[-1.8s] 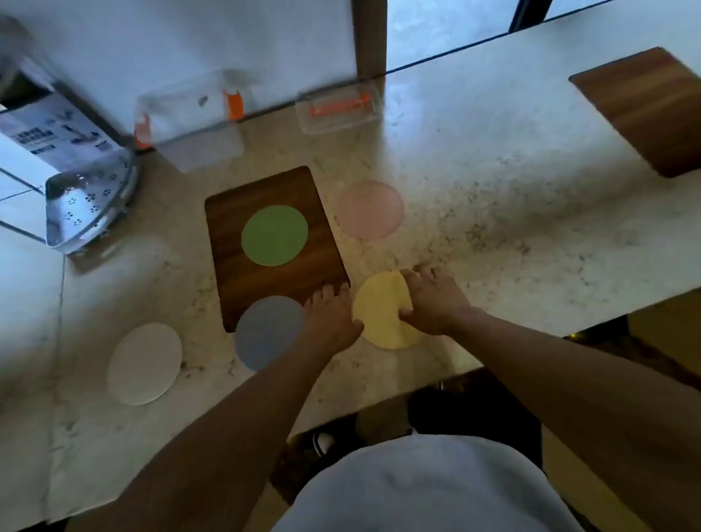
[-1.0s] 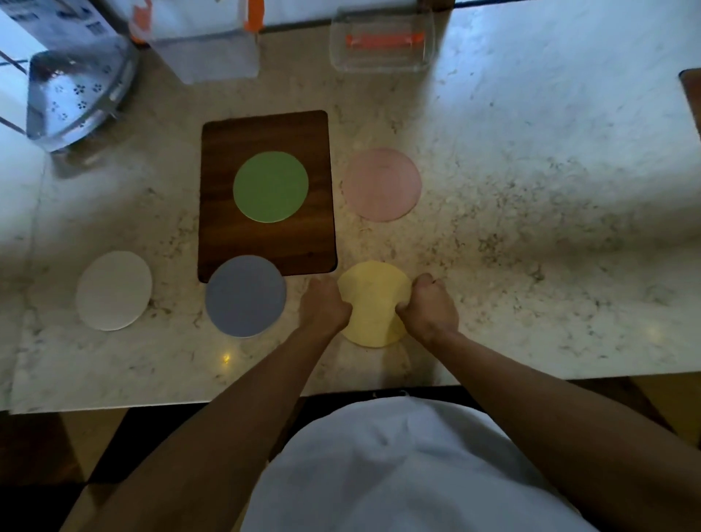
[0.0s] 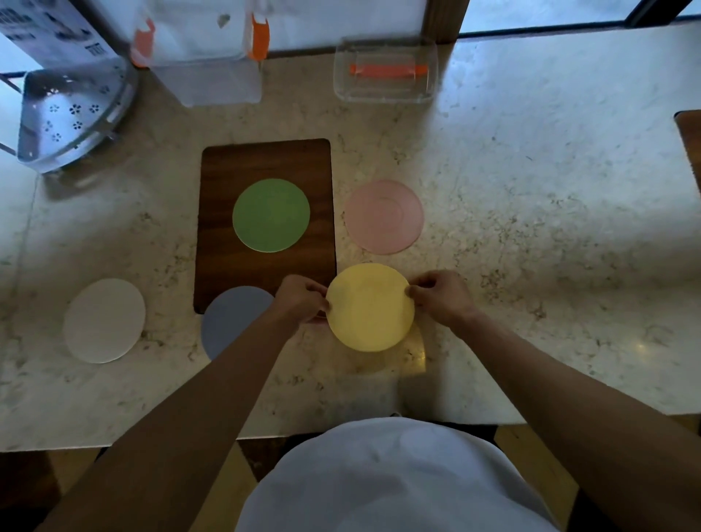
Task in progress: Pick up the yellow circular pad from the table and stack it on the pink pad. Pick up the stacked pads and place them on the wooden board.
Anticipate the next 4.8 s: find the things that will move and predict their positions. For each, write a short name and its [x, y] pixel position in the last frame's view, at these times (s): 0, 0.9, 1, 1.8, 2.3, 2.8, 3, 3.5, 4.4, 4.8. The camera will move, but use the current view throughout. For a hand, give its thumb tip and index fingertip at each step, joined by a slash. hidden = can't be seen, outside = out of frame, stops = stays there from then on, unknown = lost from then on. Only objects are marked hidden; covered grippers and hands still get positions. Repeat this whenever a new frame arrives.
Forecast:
yellow round pad: [370, 307] [385, 212] [386, 213] [384, 213] [385, 215] [385, 214] [384, 215] [338, 222] [269, 214] [269, 214]
left hand: [327, 312]/[331, 301] [348, 213]/[348, 202] [348, 213]/[347, 202] [347, 213]/[352, 210] [349, 214]/[346, 214] [355, 211]/[340, 209] [352, 216]/[345, 210] [297, 227]/[293, 221] [234, 222]/[227, 216] [232, 219]/[230, 216]
right hand: [409, 288]/[408, 287] [423, 202]/[421, 200] [422, 201]/[420, 199] [422, 201]/[421, 202] [422, 201]/[420, 204] [421, 204]/[422, 216] [421, 203]/[418, 211] [371, 201]/[367, 201] [300, 190]/[302, 191] [301, 190]/[301, 191]

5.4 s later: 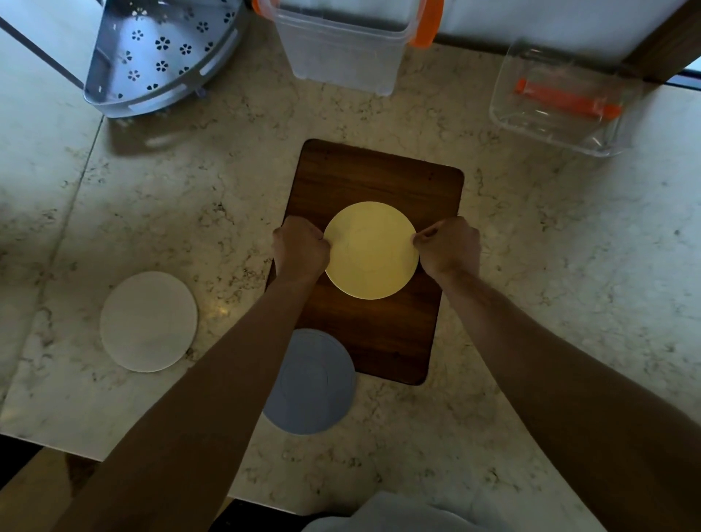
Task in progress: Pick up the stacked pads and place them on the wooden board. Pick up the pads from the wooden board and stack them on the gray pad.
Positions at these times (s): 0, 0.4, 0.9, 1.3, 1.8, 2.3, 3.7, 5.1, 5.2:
yellow round pad: [371, 250] [370, 251] [359, 280] [323, 351] [306, 383] [302, 384] [302, 387] [153, 337] [146, 329]
left hand: [324, 242]/[325, 245] [328, 242]/[325, 244] [312, 276]/[305, 266] [267, 349]/[264, 339] [254, 378]/[253, 373] [255, 377]/[256, 367] [271, 369]/[259, 376] [109, 321]/[103, 318] [102, 316]/[101, 312]
right hand: [416, 233]/[414, 239] [413, 234]/[419, 251] [409, 263]/[404, 273] [376, 328]/[373, 344] [360, 366]/[360, 364] [360, 376]/[360, 370] [349, 386]/[349, 377] [202, 330]/[208, 330] [194, 324]/[201, 318]

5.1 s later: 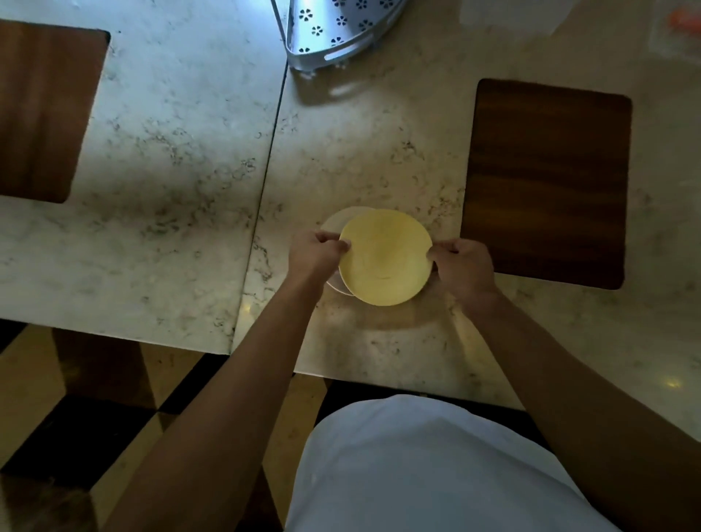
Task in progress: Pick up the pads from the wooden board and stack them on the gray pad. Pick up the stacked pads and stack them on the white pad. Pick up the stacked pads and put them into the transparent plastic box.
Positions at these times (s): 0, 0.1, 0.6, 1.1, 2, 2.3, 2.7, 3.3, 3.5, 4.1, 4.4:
yellow round pad: [384, 257] [372, 252] [358, 249] [359, 249] [360, 249] [360, 249] [360, 250] [375, 258] [399, 262] [520, 237] [551, 186]
left hand: [346, 244]/[348, 239] [337, 241]/[337, 237] [324, 238]/[319, 236] [319, 240]/[312, 254] [323, 242]/[320, 242] [324, 239]/[320, 245] [323, 237]/[322, 231] [340, 248]/[339, 243] [365, 247]/[366, 241] [477, 218]/[469, 221] [521, 168]/[506, 167]
right hand: [429, 248]/[426, 250] [417, 244]/[415, 241] [403, 243]/[402, 237] [403, 241]/[406, 247] [400, 246]/[409, 257] [397, 243]/[407, 257] [401, 239]/[405, 240] [414, 247]/[412, 245] [439, 252]/[436, 251] [564, 222]/[565, 226] [598, 162]/[601, 165]

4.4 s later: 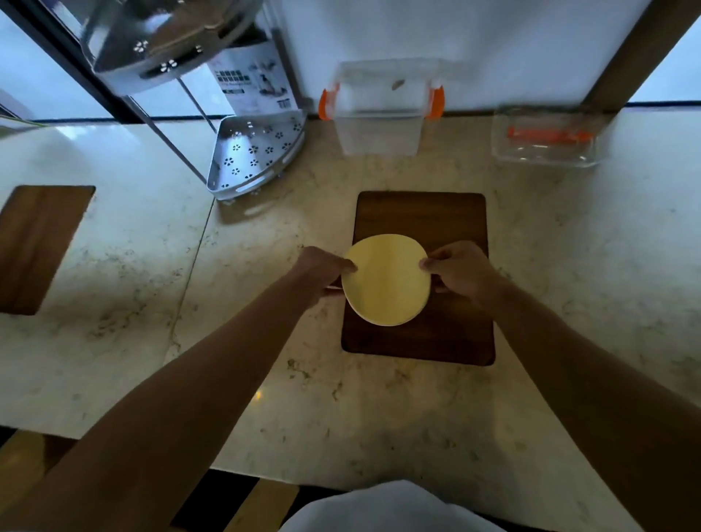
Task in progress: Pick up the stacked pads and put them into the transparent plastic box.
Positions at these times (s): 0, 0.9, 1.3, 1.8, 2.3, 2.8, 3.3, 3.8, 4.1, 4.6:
yellow round pad: [387, 280] [378, 82] [378, 54] [378, 80] [380, 87] [380, 91] [380, 90] [380, 89] [377, 83] [364, 77]
left hand: [357, 268]/[349, 268] [351, 62]/[345, 70] [348, 59]/[348, 45] [347, 80]/[351, 70] [350, 83]/[351, 77] [349, 88]/[349, 79] [354, 80]/[350, 77] [353, 68]/[350, 66] [357, 68]/[349, 53] [331, 45]/[314, 12]
right hand: [421, 258]/[423, 261] [415, 64]/[416, 73] [411, 52]/[413, 45] [409, 78]/[410, 73] [410, 81]/[410, 76] [412, 82]/[412, 80] [407, 70]/[414, 76] [408, 63]/[410, 67] [393, 65]/[402, 60] [352, 64]/[359, 41]

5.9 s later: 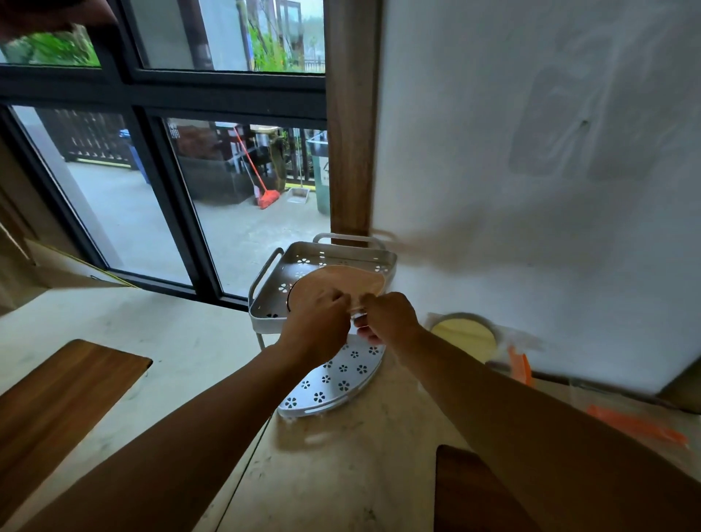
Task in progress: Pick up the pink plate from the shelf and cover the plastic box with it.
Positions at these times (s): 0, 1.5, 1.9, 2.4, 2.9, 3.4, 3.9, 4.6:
pink lettered plate with tab: [334, 291] [512, 335] [525, 361] [472, 352] [476, 327] [462, 348] stops
left hand: [346, 313]/[352, 304] [486, 303]/[478, 286] [510, 326]/[510, 326] [467, 320]/[468, 320] [466, 307]/[465, 299] [445, 327]/[447, 324] [442, 328]/[447, 322] [434, 328]/[445, 320]
right hand: [362, 298]/[361, 307] [581, 292]/[574, 306] [586, 320]/[578, 325] [530, 345]/[532, 346] [522, 315]/[517, 313] [497, 335]/[494, 333] [497, 335]/[495, 328] [489, 337]/[492, 327]

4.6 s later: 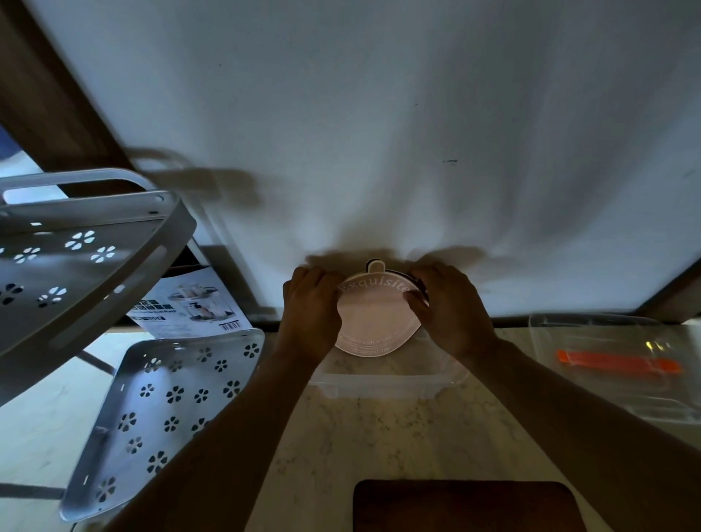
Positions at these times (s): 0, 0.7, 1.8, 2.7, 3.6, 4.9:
left hand: [324, 301]/[339, 283] [342, 299]/[340, 274] [338, 297]/[342, 287] [336, 296]/[339, 286] [340, 303]/[341, 294] [338, 292]/[339, 284]

